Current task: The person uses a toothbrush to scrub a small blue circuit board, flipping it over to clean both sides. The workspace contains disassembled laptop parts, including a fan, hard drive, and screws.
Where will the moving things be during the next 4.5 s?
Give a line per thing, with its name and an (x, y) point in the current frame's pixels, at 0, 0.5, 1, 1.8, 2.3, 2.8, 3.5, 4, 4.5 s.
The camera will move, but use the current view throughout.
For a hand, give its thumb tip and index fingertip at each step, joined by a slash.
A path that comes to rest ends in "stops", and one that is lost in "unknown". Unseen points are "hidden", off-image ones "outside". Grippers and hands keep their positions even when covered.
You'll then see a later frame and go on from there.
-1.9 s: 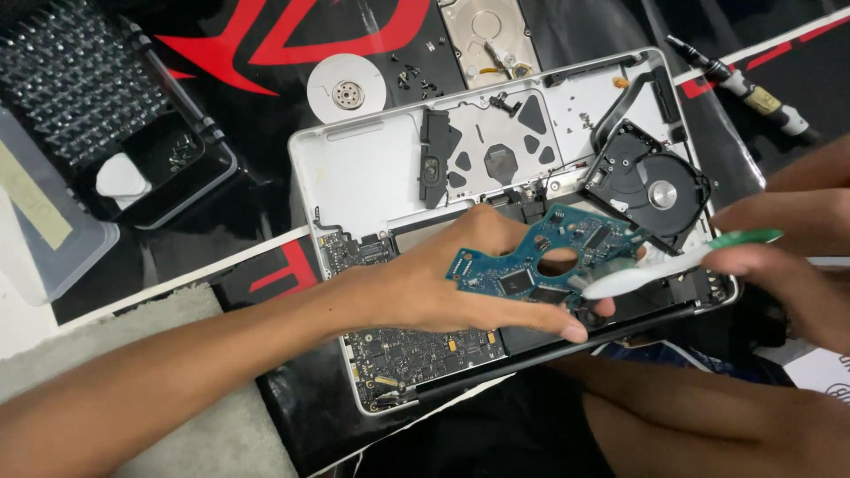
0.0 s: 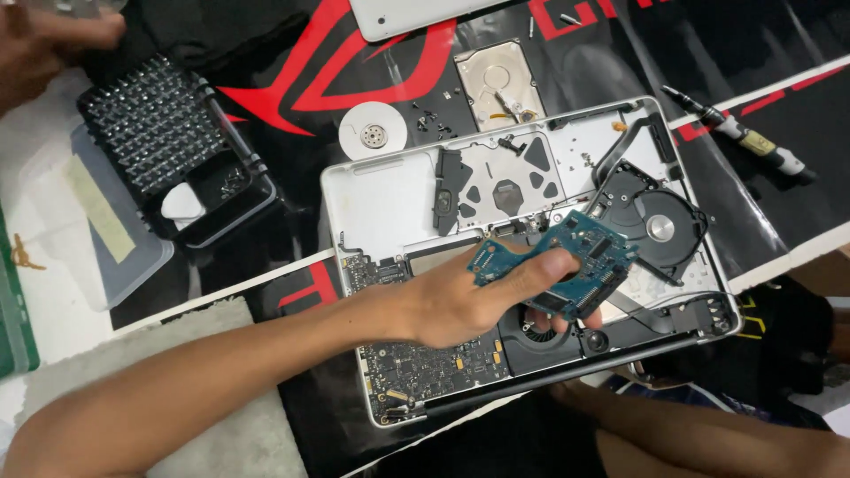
blue circuit board: (560, 263) (561, 263) (572, 272) (582, 283) (652, 254) (614, 264) (613, 277) (606, 295) (606, 279)
white and green toothbrush: hidden hidden (843, 293) (777, 296) (772, 422) (756, 284) (713, 289) (620, 263) (779, 234)
left hand: (570, 261)/(599, 315) (572, 264)/(603, 315) (593, 299)/(597, 335) (601, 309)/(596, 340) (581, 379)/(613, 204) (576, 280)/(606, 227) (571, 285)/(606, 242) (571, 304)/(609, 263) (571, 295)/(601, 248)

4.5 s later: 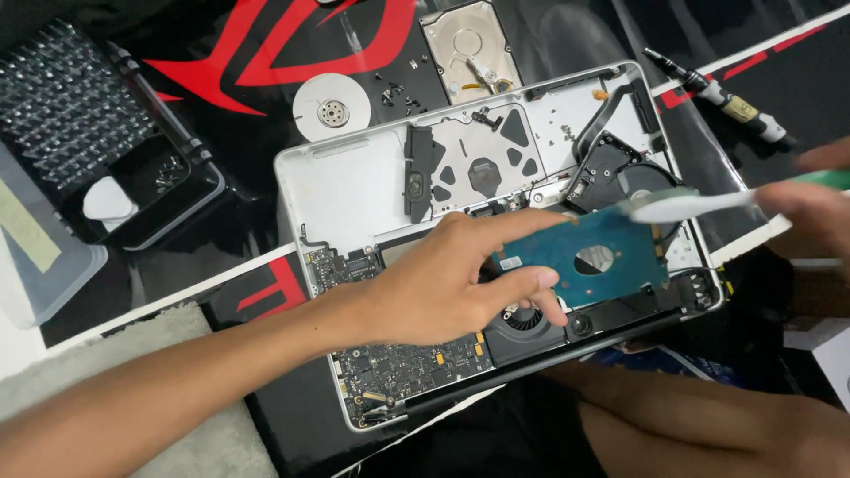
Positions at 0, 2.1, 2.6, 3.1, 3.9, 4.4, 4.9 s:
white and green toothbrush: (750, 198) (768, 213) (744, 238) (703, 279) (661, 261) (664, 254) (743, 196)
left hand: (553, 277)/(582, 224) (554, 269)/(581, 219) (556, 268)/(585, 228) (553, 264)/(577, 212) (534, 237)/(587, 231) (534, 237)/(587, 235) (553, 276)/(585, 235)
right hand: (737, 199)/(742, 206) (803, 210)/(795, 199) unknown

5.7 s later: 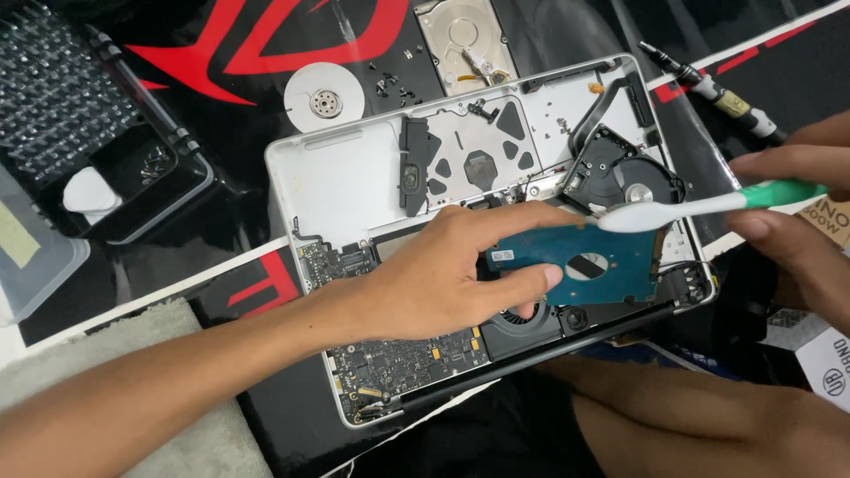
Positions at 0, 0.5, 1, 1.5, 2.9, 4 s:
blue circuit board: (579, 266) (582, 269) (598, 258) (583, 236) (588, 255) (584, 251)
white and green toothbrush: (721, 203) (752, 231) (764, 377) (700, 332) (727, 275) (719, 243)
left hand: (555, 274)/(590, 225) (558, 275)/(595, 239) (570, 341)/(596, 193) (561, 302)/(593, 169) (556, 259)/(554, 270) (555, 283)/(564, 209)
right hand: (741, 210)/(737, 159) (714, 244)/(696, 178) (705, 298)/(659, 274) (698, 291)/(647, 244) (673, 239)/(670, 231) (685, 226)/(674, 212)

